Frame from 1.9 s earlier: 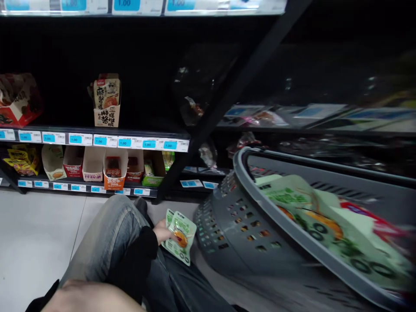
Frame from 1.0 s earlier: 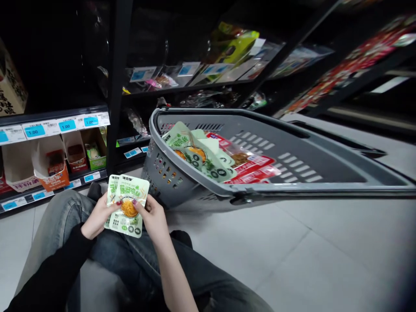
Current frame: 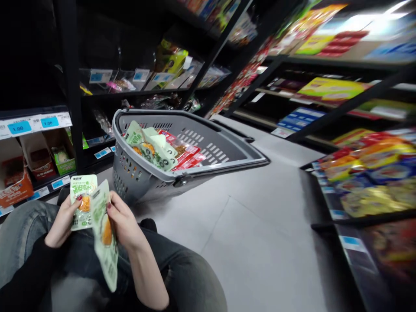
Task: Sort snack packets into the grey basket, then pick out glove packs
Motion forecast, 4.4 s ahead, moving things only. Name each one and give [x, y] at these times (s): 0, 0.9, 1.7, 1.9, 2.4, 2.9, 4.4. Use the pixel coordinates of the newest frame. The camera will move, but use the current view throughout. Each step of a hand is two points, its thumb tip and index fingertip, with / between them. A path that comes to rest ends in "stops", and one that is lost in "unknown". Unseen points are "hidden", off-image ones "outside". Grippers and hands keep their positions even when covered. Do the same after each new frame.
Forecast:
light green snack packet: [105, 234] [150, 148] [160, 156] stops
light green snack packet: [83, 202] [85, 205] [87, 203] [97, 208] [94, 200] [93, 203] [82, 197]
left hand: [86, 198]/[84, 192] [84, 198]/[85, 193] [77, 194]/[95, 198] [96, 210]/[93, 188] [88, 203]/[87, 202] [86, 202]/[81, 207] [84, 198]/[89, 194]
right hand: [111, 203]/[108, 208] [150, 138]/[155, 145] [96, 199]/[97, 207] [96, 202]/[95, 206] [103, 197]/[102, 199] [100, 200]/[102, 205] [91, 209]/[87, 205]

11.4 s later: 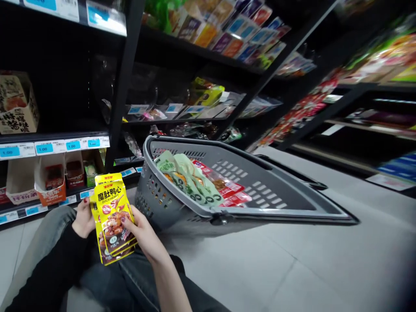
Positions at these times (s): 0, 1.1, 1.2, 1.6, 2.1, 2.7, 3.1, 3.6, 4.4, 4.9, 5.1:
stack of yellow snack packets: [113, 218] [113, 203] [113, 203] [115, 202] [118, 208] [117, 208] [111, 204] [114, 214] stops
yellow duck heart snack packet: [115, 218] [116, 206] [116, 206] [124, 203] [121, 209] [120, 209] [134, 195] [123, 211] [125, 215] stops
left hand: [90, 197]/[100, 191] [113, 203]/[109, 194] [115, 206]/[111, 195] [112, 201]/[108, 187] [117, 204]/[119, 206] [116, 203]/[119, 204] [115, 203]/[118, 204] [116, 204]/[120, 208] stops
right hand: [119, 216]/[118, 209] [123, 207]/[122, 196] [124, 207]/[123, 196] [134, 206]/[134, 203] [133, 208]/[133, 216] [132, 209]/[130, 216] [138, 215]/[135, 215] [137, 210]/[138, 210] [137, 210]/[136, 217] stops

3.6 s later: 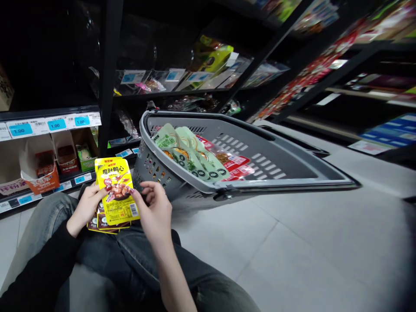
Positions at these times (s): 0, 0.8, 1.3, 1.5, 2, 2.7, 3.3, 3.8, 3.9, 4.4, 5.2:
stack of yellow snack packets: [109, 198] [111, 198] [110, 198] [110, 198] [106, 191] [102, 186] [117, 203] [120, 201] [121, 202] [118, 205] [103, 188]
yellow duck heart snack packet: [118, 194] [121, 198] [120, 198] [121, 198] [120, 193] [146, 183] [134, 210] hidden hidden hidden hidden
yellow duck heart snack packet: hidden hidden hidden hidden [102, 183] [97, 176] [115, 192] [120, 193] [123, 193] [131, 187] [137, 188]
left hand: [110, 188]/[115, 191] [112, 189]/[117, 190] [112, 189]/[117, 189] [112, 189]/[116, 189] [105, 186]/[115, 190] [100, 188]/[100, 177] [117, 203]/[120, 194] [125, 207]/[127, 196] [126, 208]/[126, 198] [127, 221]/[125, 193] [109, 197]/[107, 181]
right hand: [133, 191]/[134, 191] [133, 191]/[132, 199] [133, 191]/[132, 200] [134, 191]/[132, 198] [111, 204]/[119, 179] [152, 189]/[148, 184] [132, 193]/[129, 194] [132, 192]/[134, 194] [135, 191]/[137, 195] [146, 186]/[145, 190] [154, 187]/[155, 193]

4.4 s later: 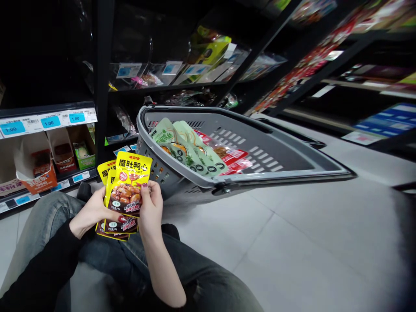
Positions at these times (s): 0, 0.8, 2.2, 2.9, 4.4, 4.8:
stack of yellow snack packets: [116, 203] [100, 186] [107, 189] [116, 204] [103, 188] [104, 189]
yellow duck heart snack packet: [129, 184] [135, 185] [154, 211] hidden hidden hidden
yellow duck heart snack packet: hidden [103, 187] [109, 190] [116, 204] [167, 206] [167, 203]
left hand: [125, 219]/[123, 190] [107, 195]/[105, 179] [107, 197]/[106, 183] [108, 216]/[116, 193] [106, 187]/[107, 181] [108, 187]/[108, 182]
right hand: [143, 183]/[143, 187] [152, 183]/[153, 189] [167, 188]/[160, 197] [136, 185]/[131, 191] [163, 187]/[152, 198] [161, 185]/[151, 198]

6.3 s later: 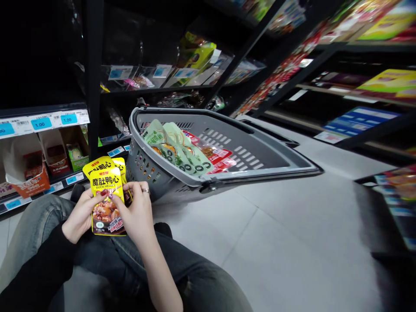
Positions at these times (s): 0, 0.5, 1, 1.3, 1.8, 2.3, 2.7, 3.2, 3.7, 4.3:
stack of yellow snack packets: [107, 197] [115, 200] [105, 188] [90, 178] [95, 185] [97, 187] [97, 191] [92, 191] [92, 191] [102, 196]
yellow duck heart snack packet: [108, 203] [117, 208] [112, 201] [130, 200] [163, 211] [157, 204] [171, 230] [118, 203] [115, 201] [109, 200]
left hand: [109, 193]/[109, 187] [109, 201]/[117, 201] [94, 188]/[99, 188] [93, 184]/[93, 177] [93, 183]/[91, 169] [95, 181]/[74, 160] [97, 186]/[92, 176] [102, 189]/[101, 184] [103, 190]/[104, 183] [110, 196]/[109, 187]
right hand: [115, 194]/[122, 192] [123, 192]/[126, 197] [122, 192]/[122, 194] [141, 185]/[141, 192] [157, 194]/[141, 204] [142, 189]/[136, 197] [160, 213]/[139, 217] [129, 189]/[135, 200] [125, 189]/[132, 198] [119, 188]/[125, 199]

